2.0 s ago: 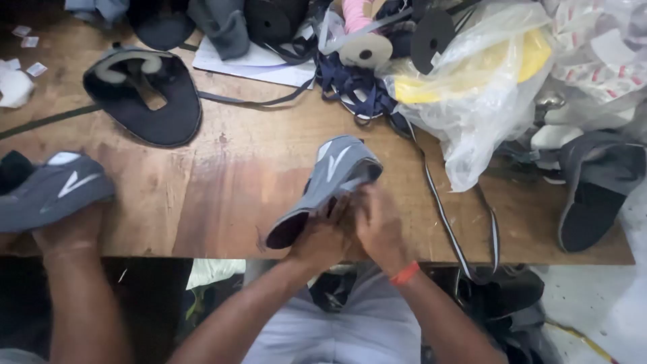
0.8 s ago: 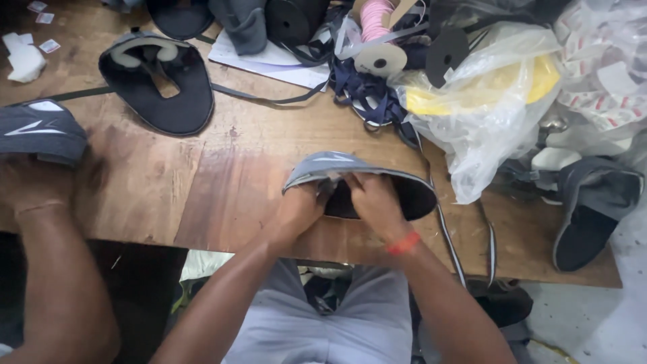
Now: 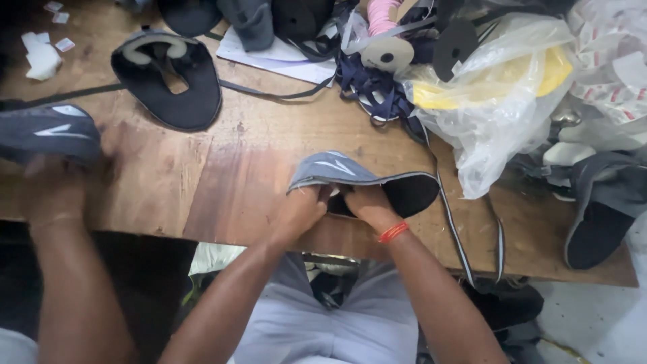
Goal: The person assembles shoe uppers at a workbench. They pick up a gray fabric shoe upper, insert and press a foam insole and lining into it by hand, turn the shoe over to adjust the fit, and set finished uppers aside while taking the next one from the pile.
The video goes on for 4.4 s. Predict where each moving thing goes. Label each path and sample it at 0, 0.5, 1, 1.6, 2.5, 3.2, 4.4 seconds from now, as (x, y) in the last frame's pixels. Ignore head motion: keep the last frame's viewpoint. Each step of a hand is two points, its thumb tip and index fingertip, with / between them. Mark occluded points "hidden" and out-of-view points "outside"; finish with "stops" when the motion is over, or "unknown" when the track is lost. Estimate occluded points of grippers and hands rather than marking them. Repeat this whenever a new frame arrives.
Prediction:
gray fabric shoe upper with white logo: (360, 180) (366, 185) (366, 178) (371, 179) (371, 183) (385, 175) (366, 177)
left hand: (329, 187)/(330, 176) (339, 190)/(349, 173) (328, 197)/(331, 191) (335, 209)/(337, 204) (358, 221)/(347, 186) (360, 232)/(363, 197) (366, 239)/(354, 214)
right hand: (338, 186)/(340, 172) (340, 195)/(350, 169) (359, 181)/(358, 161) (364, 182)/(363, 162) (366, 194)/(355, 176) (381, 188)/(380, 181) (339, 193)/(332, 184)

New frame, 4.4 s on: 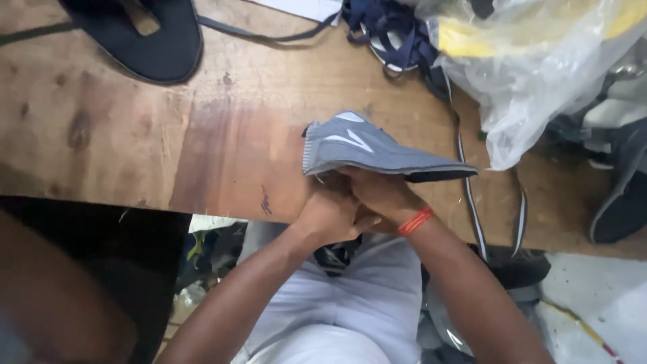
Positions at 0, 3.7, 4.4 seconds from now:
gray fabric shoe upper with white logo: hidden outside (337, 247)
left hand: (374, 221)/(361, 192) (315, 83)/(317, 81) (331, 204)/(314, 144)

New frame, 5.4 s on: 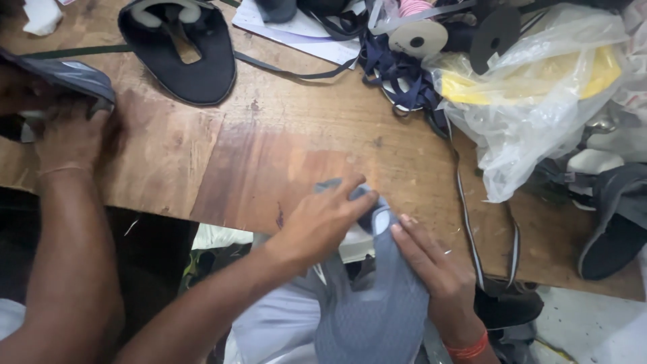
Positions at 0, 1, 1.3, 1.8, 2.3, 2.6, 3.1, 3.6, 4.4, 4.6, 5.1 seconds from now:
gray fabric shoe upper with white logo: (376, 278) (344, 177) (342, 177) (368, 166) (396, 167) (396, 172) (392, 177) (397, 162) (390, 171) (387, 164) (402, 144)
left hand: (354, 218)/(373, 194) (349, 201)/(357, 176) (343, 200)/(346, 178) (362, 193)/(361, 189) (374, 186)/(375, 180) (358, 208)/(361, 201) (363, 200)/(364, 194) (368, 201)/(373, 188) (394, 215)/(395, 176) (387, 209)/(387, 176) (392, 202)/(380, 170)
right hand: (415, 255)/(397, 227) (379, 222)/(381, 236) (347, 225)/(333, 193) (378, 191)/(380, 174) (391, 189)/(391, 178) (393, 185)/(396, 190) (391, 211)/(401, 189) (400, 193)/(399, 182) (394, 199)/(398, 189) (384, 197)/(389, 197) (379, 166)/(377, 161)

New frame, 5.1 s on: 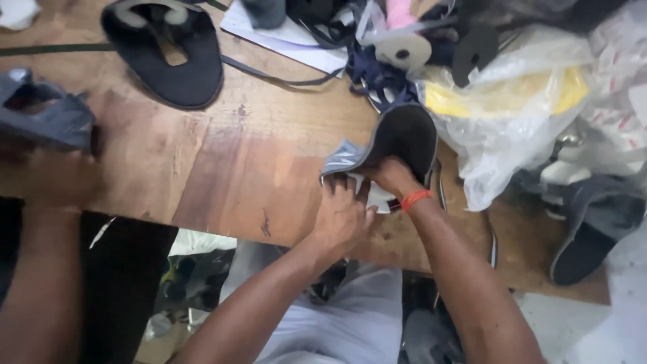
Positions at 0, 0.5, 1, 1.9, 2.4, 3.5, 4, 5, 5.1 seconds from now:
gray fabric shoe upper with white logo: (384, 152) (364, 170) (374, 170) (366, 185) (377, 184) (370, 180) (382, 163) (374, 192) (375, 195)
left hand: (376, 209)/(364, 178) (366, 207)/(360, 184) (370, 212)/(368, 181) (364, 209)/(373, 181) (369, 204)/(371, 187) (352, 214)/(361, 200) (367, 186)/(368, 177) (347, 242)/(349, 236) (348, 239)/(356, 221)
right hand: (362, 173)/(359, 168) (364, 204)/(352, 196) (365, 189)/(362, 188) (372, 197)/(364, 182) (373, 198)/(369, 187) (371, 222)/(369, 192) (374, 213)/(372, 190) (376, 221)/(371, 200) (377, 224)/(376, 196)

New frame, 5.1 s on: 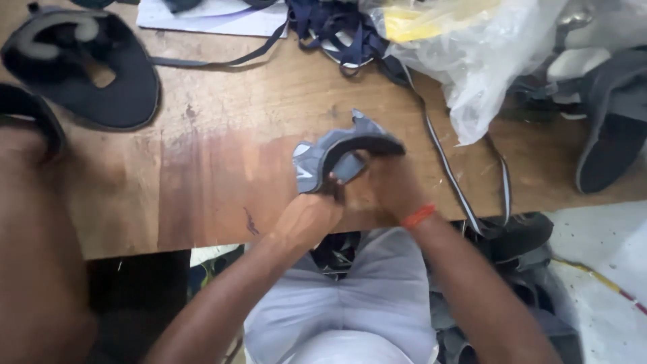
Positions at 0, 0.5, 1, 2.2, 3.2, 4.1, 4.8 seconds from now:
gray fabric shoe upper with white logo: (344, 150) (353, 143) (353, 147) (302, 147) (291, 154) (316, 155) (324, 153)
left hand: (328, 202)/(333, 181) (333, 195)/(338, 175) (368, 222)/(367, 222) (331, 140)/(325, 123) (302, 172)/(300, 137) (326, 205)/(322, 187) (327, 195)/(327, 177)
right hand: (351, 181)/(342, 151) (364, 166)/(365, 166) (327, 172)/(326, 152) (341, 162)/(338, 149) (301, 205)/(308, 165) (300, 156)/(302, 146) (322, 171)/(317, 152)

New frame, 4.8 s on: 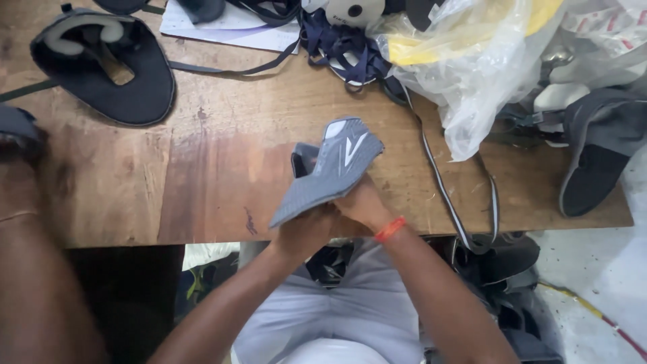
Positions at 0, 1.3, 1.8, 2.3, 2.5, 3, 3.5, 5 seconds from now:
gray fabric shoe upper with white logo: (330, 170) (299, 158) (350, 150) (345, 157) (343, 163) (351, 156) (353, 155) (363, 167)
left hand: (330, 210)/(331, 192) (316, 168)/(312, 159) (312, 181)/(314, 156) (312, 176)/(308, 160) (310, 174)/(313, 157) (311, 178)/(315, 162) (318, 183)/(322, 177) (327, 205)/(332, 181)
right hand: (327, 187)/(323, 168) (294, 211)/(292, 200) (339, 163)/(331, 151) (338, 170)/(329, 160) (334, 181)/(324, 158) (335, 163)/(335, 147) (338, 161)/(330, 142) (354, 194)/(347, 181)

